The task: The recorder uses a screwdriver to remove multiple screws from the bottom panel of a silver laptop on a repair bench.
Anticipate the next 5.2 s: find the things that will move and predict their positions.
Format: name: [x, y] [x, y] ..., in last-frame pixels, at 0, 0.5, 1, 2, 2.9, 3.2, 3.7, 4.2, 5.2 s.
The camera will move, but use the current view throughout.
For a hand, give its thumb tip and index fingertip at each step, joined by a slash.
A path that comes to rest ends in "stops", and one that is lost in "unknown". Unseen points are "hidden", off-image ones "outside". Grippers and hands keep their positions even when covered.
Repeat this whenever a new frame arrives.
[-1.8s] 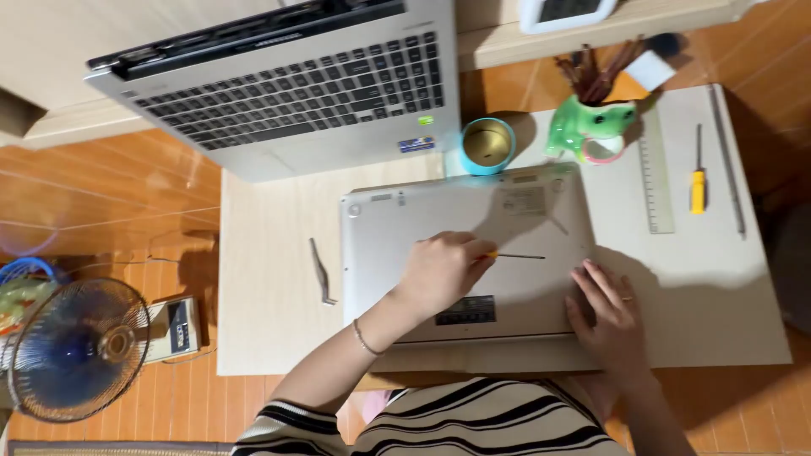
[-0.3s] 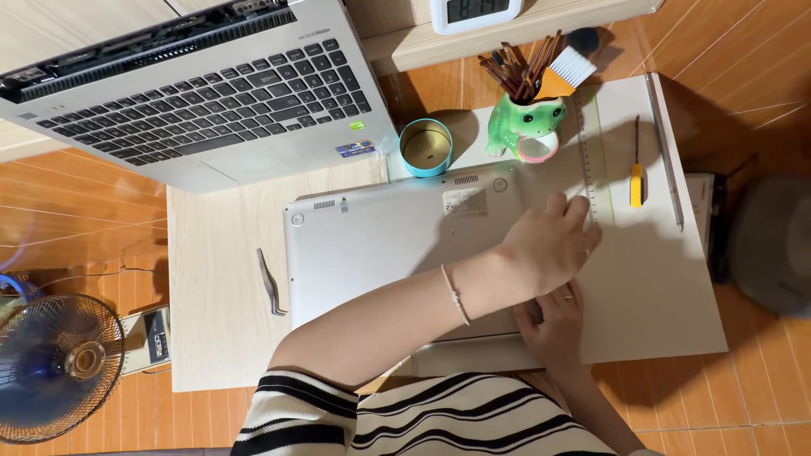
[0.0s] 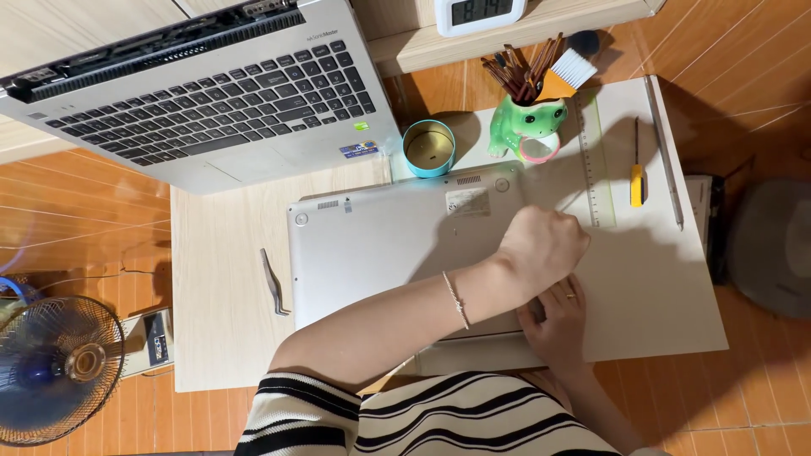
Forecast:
left hand: [553, 251]/[555, 252] [562, 244]/[576, 227] [549, 237]/[551, 231] [567, 252]/[592, 239] [551, 242]/[552, 236] [552, 252]/[564, 238] [549, 240]/[550, 231] [554, 239]/[554, 240] [543, 236]/[542, 227]

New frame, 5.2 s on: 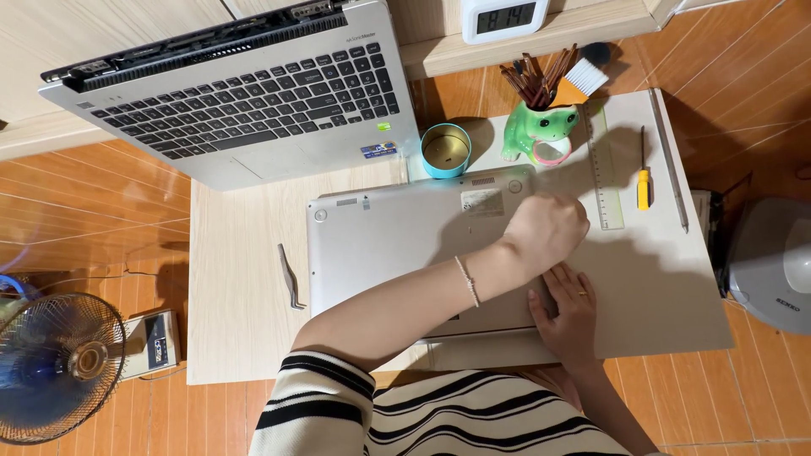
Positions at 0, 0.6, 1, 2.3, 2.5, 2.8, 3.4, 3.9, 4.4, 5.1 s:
yellow and red screwdriver: hidden hidden hidden [482, 230] [449, 241] [420, 264] [417, 283] stops
left hand: [558, 230]/[557, 222] [583, 243]/[603, 227] [573, 250]/[582, 244] [482, 215]/[456, 235] [442, 228]/[424, 246] [413, 253]/[403, 260] [407, 272]/[405, 277] stops
right hand: [533, 291]/[545, 266] [535, 292]/[547, 271] [535, 293]/[548, 271] [540, 244]/[540, 237] [542, 244]/[543, 240] [560, 248]/[542, 237] [558, 244]/[533, 236] [549, 252]/[541, 242] [552, 250]/[549, 241] [545, 247]/[547, 240]

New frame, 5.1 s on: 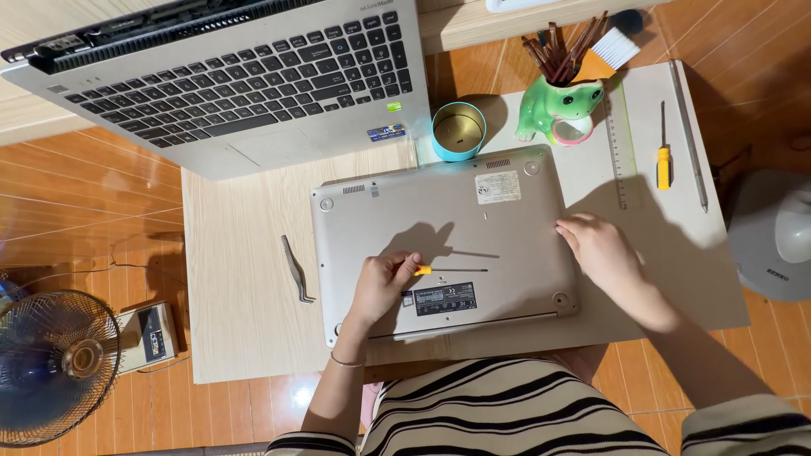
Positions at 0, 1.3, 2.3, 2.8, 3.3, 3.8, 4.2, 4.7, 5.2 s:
yellow and red screwdriver: [428, 270] [425, 266] [411, 234] [417, 228] stops
yellow and dark blue screwdriver: [663, 151] [663, 151] [549, 239] [547, 251] [555, 215] [568, 213] [574, 214] hidden hidden
left hand: [419, 257]/[418, 266] [418, 259]/[415, 262] [455, 259]/[451, 239] [532, 264]/[537, 246] [540, 222]/[540, 214] [532, 221]/[544, 213] [539, 223]/[547, 217] [560, 231]/[565, 218] [569, 236]/[563, 227]
right hand: [561, 230]/[562, 223] [568, 227]/[552, 217] [554, 247]/[547, 230] [546, 266]/[546, 245] [572, 247]/[577, 218] stops

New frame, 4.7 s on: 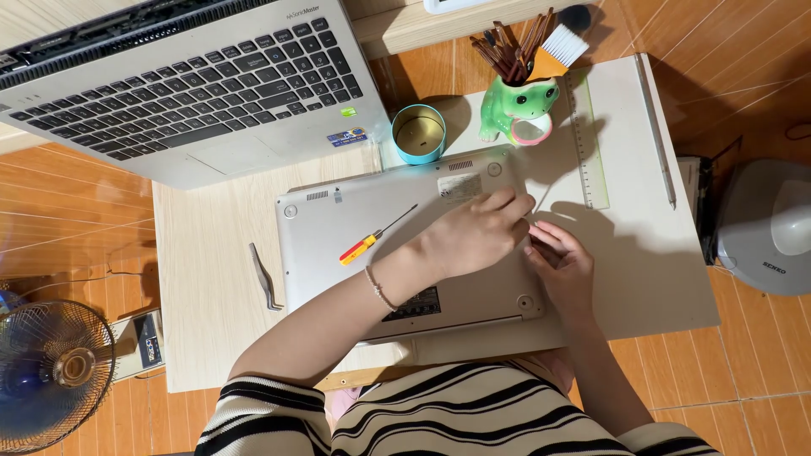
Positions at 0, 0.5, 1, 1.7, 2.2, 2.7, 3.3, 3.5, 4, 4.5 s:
yellow and dark blue screwdriver: hidden hidden hidden [497, 223] [505, 227] [497, 222] [488, 216] [484, 213] [442, 247] [441, 246]
left hand: [505, 240]/[510, 226] [518, 244]/[513, 235] [514, 247]/[522, 232] [492, 229]/[489, 223] [480, 232]/[491, 225] [503, 240]/[505, 229] [499, 229]/[497, 228] [487, 225]/[488, 208] [438, 254]/[443, 243] [442, 256]/[444, 241]
right hand: [528, 251]/[539, 223] [529, 249]/[541, 222] [531, 249]/[543, 223] [525, 254]/[535, 222] [524, 254]/[532, 223] [523, 253]/[532, 223] [530, 252]/[539, 222] [524, 256]/[538, 218] [552, 241]/[530, 220] [548, 249]/[535, 219]

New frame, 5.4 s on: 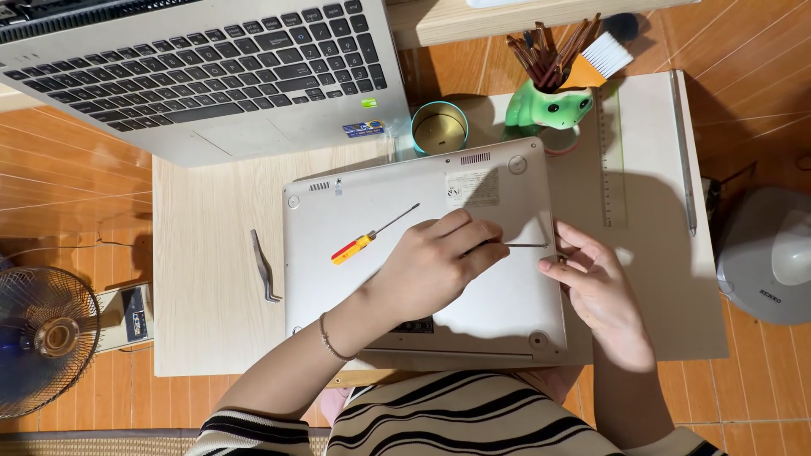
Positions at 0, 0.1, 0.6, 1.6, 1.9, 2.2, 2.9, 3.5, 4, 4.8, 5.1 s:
closed silver laptop with labelled bottom panel: [422, 248] [422, 248] [421, 247] [416, 256] [430, 255] [438, 259] [412, 272] [412, 272] [412, 272] [424, 276] [426, 290]
yellow and red screwdriver: [369, 238] [369, 238] [369, 238] [369, 238] [369, 238] [369, 238] [369, 238] [369, 238] [218, 270] [280, 353] [284, 366]
yellow and dark blue screwdriver: [504, 244] [504, 244] hidden hidden [315, 215] [213, 286] [226, 280] [216, 269] stops
left hand: [479, 263]/[501, 249] [478, 266]/[500, 250] [505, 279]/[509, 264] [517, 244]/[510, 239] [326, 214]/[320, 198] [220, 282]/[214, 282] [243, 272]/[236, 270] [279, 261]/[240, 251] [247, 267]/[242, 271] [303, 366]/[306, 347] [303, 383]/[307, 359]
right hand: [545, 266]/[546, 223] [545, 267]/[546, 223] [547, 265]/[546, 223] [549, 255]/[544, 225] [543, 249]/[550, 224] [551, 246]/[560, 224] [532, 245]/[538, 232] [545, 286]/[547, 275] [575, 288]/[576, 277] [484, 208]/[487, 179] [489, 223]/[491, 196]

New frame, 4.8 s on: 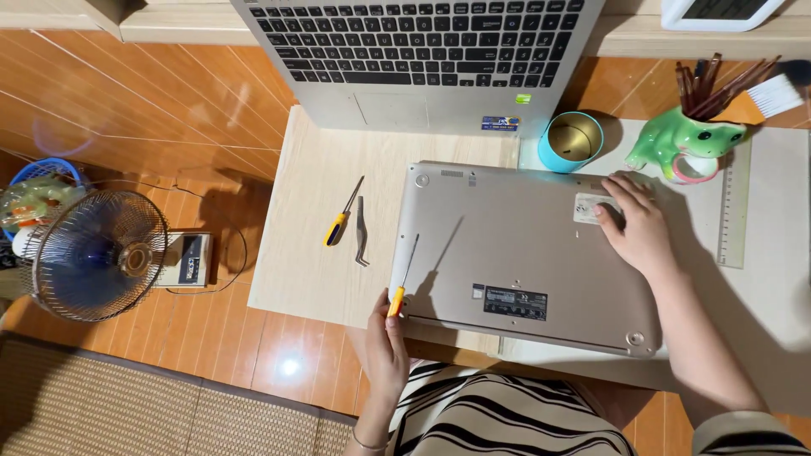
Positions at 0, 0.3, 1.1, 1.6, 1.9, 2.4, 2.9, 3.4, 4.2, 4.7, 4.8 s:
closed silver laptop with labelled bottom panel: [530, 257] [528, 272] [539, 280] stops
yellow and red screwdriver: [402, 288] [400, 305] [357, 185] [375, 182] [377, 182] hidden hidden hidden hidden [405, 163] [405, 181]
left hand: [391, 316]/[393, 300] [387, 331]/[390, 312] [362, 191]/[356, 184] [379, 193]/[374, 189] [380, 192]/[375, 189] [394, 185]/[391, 191] [397, 175]/[397, 175] [422, 175]/[409, 182] [407, 180]/[408, 173] [412, 176]/[429, 164] [403, 175]/[404, 170]
right hand: [595, 209]/[605, 182] [598, 225]/[606, 199] [440, 282]/[432, 229] [430, 287]/[423, 236] stops

